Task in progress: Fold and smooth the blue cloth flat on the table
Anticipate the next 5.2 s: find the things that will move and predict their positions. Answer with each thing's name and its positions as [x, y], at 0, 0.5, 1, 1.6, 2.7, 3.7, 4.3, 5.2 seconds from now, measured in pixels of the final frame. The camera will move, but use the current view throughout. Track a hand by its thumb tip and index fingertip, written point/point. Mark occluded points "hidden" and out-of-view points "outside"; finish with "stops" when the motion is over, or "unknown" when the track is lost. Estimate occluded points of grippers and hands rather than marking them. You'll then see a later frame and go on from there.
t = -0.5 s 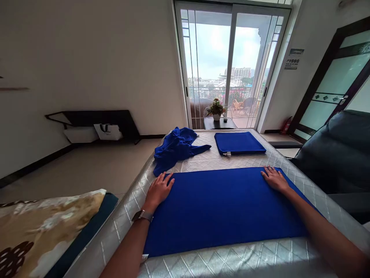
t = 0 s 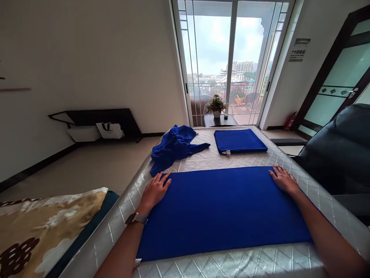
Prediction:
right hand: [270, 171]/[273, 165] [271, 171]/[274, 165] [168, 201]/[176, 184] [207, 196]/[214, 181] [283, 187]/[289, 178] [149, 232]/[163, 205] [192, 224]/[200, 200] [295, 201]/[302, 191]

